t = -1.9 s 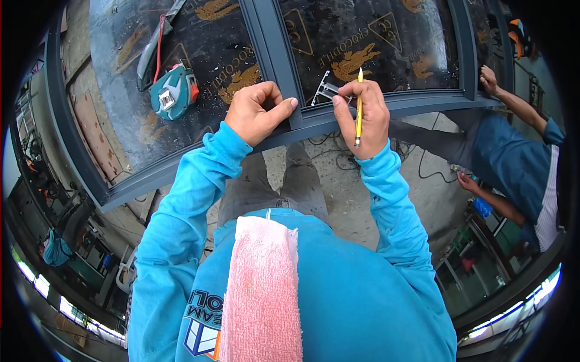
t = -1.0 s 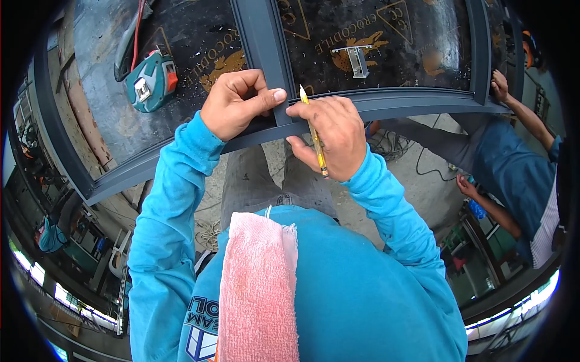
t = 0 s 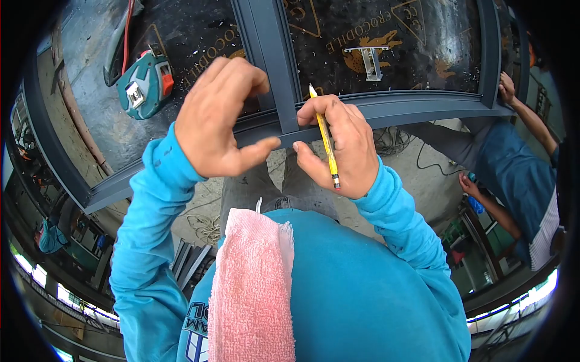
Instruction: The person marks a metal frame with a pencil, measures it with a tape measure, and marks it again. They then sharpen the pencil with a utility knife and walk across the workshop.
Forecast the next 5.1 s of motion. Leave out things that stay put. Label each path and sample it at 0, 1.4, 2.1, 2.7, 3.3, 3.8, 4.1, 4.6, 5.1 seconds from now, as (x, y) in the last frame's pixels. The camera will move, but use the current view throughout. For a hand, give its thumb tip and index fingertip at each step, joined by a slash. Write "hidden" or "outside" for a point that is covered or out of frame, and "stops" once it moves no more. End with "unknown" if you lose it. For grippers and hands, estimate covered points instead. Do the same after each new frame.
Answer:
yellow pencil: (324, 136) (340, 102) (316, 126) (320, 126) (322, 128) (323, 127) (324, 127) (320, 127) (311, 130)
small gray aluminum profile piece: (371, 62) (320, 89) (281, 117) (284, 124) (284, 124) (285, 122) (285, 122) (280, 122) (275, 118)
gray metal frame crossbar: (266, 43) (221, 31) (224, 46) stops
left hand: (270, 137)/(263, 91) (260, 151)/(266, 85) (270, 148)/(268, 106) (265, 144)/(280, 109) (268, 145)/(288, 109) (266, 145)/(286, 107) (264, 144)/(284, 106) (267, 146)/(276, 101) (263, 155)/(263, 99)
right hand: (301, 149)/(309, 115) (324, 103)/(330, 78) (297, 114)/(290, 107) (297, 125)/(297, 113) (297, 124)/(297, 112) unknown

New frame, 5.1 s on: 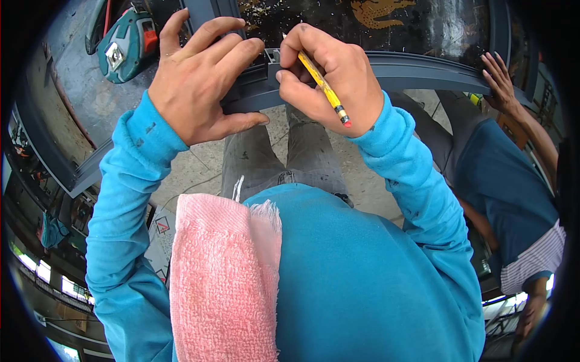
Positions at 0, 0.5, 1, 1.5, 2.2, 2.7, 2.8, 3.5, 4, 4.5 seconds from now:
yellow pencil: (318, 80) (302, 79) (315, 84) (319, 84) (320, 79) (322, 79) (322, 80) (325, 81) (369, 99) (349, 129)
left hand: (259, 114)/(260, 46) (246, 109)/(255, 54) (243, 109)/(262, 59) (243, 108)/(271, 57) (243, 109)/(267, 59) unknown
right hand: (283, 80)/(289, 59) (284, 77)/(278, 60) (289, 81)/(283, 66) (294, 73)/(288, 60) (292, 73)/(287, 63) (294, 74)/(287, 64) (294, 75)/(287, 65) (295, 74)/(288, 65) (338, 89)/(327, 76) (328, 114)/(330, 105)

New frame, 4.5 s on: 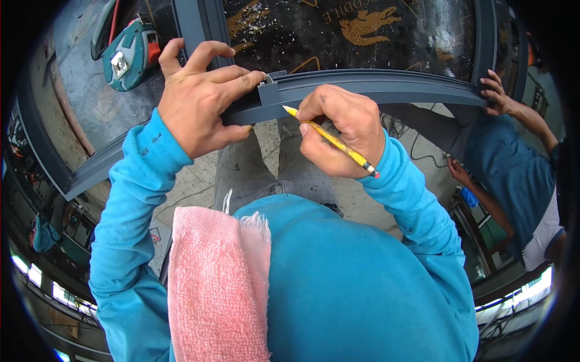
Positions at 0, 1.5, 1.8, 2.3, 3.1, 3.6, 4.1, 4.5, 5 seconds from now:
yellow pencil: (331, 140) (300, 101) (351, 49) (293, 161) (497, 124) (494, 117) stops
small gray aluminum profile piece: (269, 91) (270, 93) (293, 39) outside stops
teal tape measure: (130, 56) (130, 56) (119, 48) (181, 172) (172, 187) (176, 171) (181, 174) (183, 171) (187, 170)
left hand: (234, 121)/(264, 73) (240, 125)/(262, 76) (175, 96)/(152, 16) (209, 277)/(160, 168) (200, 156)/(153, 169) (206, 139)/(153, 155) (204, 134)/(141, 140) (208, 133)/(154, 135) (209, 129)/(161, 145)
right hand: (311, 127)/(312, 119) (283, 100)/(277, 86) (318, 43)/(315, 30) (241, 199)/(225, 152) (492, 111)/(491, 107) (490, 105)/(487, 100) stops

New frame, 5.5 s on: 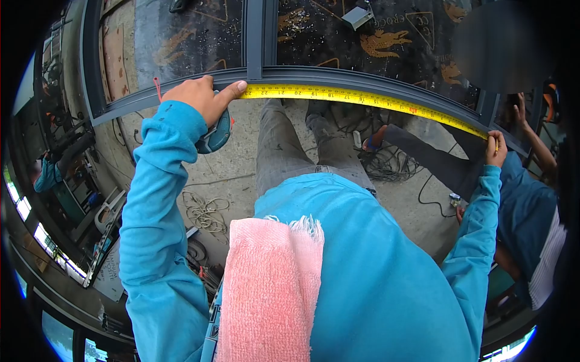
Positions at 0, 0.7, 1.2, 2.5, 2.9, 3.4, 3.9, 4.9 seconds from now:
yellow pencil: (497, 145) (500, 148) (500, 161) (497, 160) (497, 155) (499, 154) (504, 145) (504, 149)
teal tape measure: (214, 129) (215, 126) (246, 140) (330, 111) (320, 109) (217, 128) stops
left hand: (245, 84)/(203, 96) (246, 84)/(206, 97) (237, 84)/(203, 85) (215, 90)/(198, 81) (220, 89)/(202, 82) (240, 85)/(206, 85) (244, 84)/(204, 97) (240, 86)/(205, 86)
right hand: (492, 135)/(489, 134) (495, 136)/(495, 129) (497, 149)/(498, 144) (493, 145)/(498, 143) (493, 141)/(500, 138) (490, 138)/(492, 136) stops

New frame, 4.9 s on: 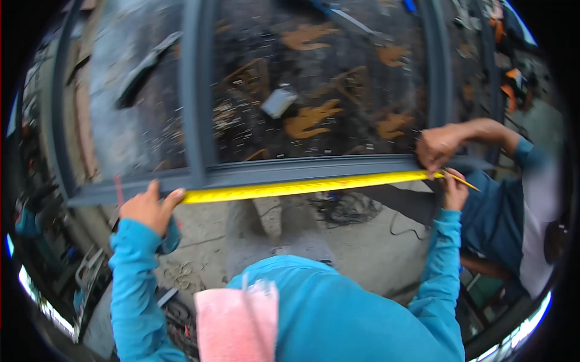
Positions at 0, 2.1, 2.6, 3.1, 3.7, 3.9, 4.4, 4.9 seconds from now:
yellow pencil: (460, 180) hidden hidden (419, 217) outside outside outside (457, 210)
teal tape measure: (169, 233) hidden hidden hidden (216, 277) (229, 290) (254, 287) (413, 240)

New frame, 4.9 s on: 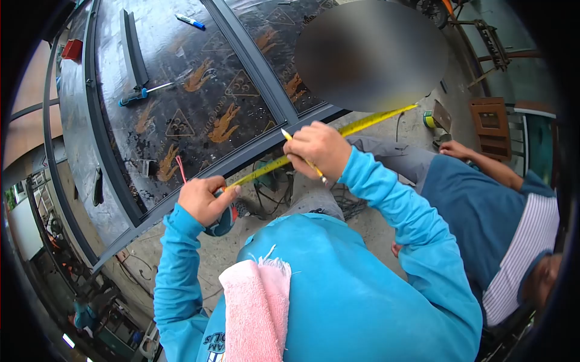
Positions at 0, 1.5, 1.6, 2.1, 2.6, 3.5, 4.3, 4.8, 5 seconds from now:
yellow pencil: (305, 157) (305, 102) (306, 102) (307, 101) (306, 103) (329, 94) (307, 100) stops
small gray aluminum profile piece: (148, 168) (148, 168) (148, 168) (148, 168) (148, 168) (168, 151) (287, 105) (298, 104) (295, 106)
teal tape measure: (221, 217) (207, 129) stops
gray metal frame crossbar: (240, 45) (284, 99) (282, 100) (284, 101) (276, 97) (259, 75) stops
left hand: (237, 190)/(223, 193) (288, 132)/(278, 101) (286, 135)/(273, 103) (285, 135)/(284, 117) (285, 138)/(278, 124) (159, 171)/(154, 152) (289, 109)/(282, 105) (295, 116)/(292, 98) (293, 126)/(287, 98)
right hand: (294, 155)/(294, 152) (289, 109)/(299, 105) (290, 109)/(299, 105) (290, 109)/(302, 104) (285, 113)/(296, 105) (317, 95)/(312, 89) (300, 106)/(289, 95) (310, 110)/(301, 94) (305, 111)/(298, 97)

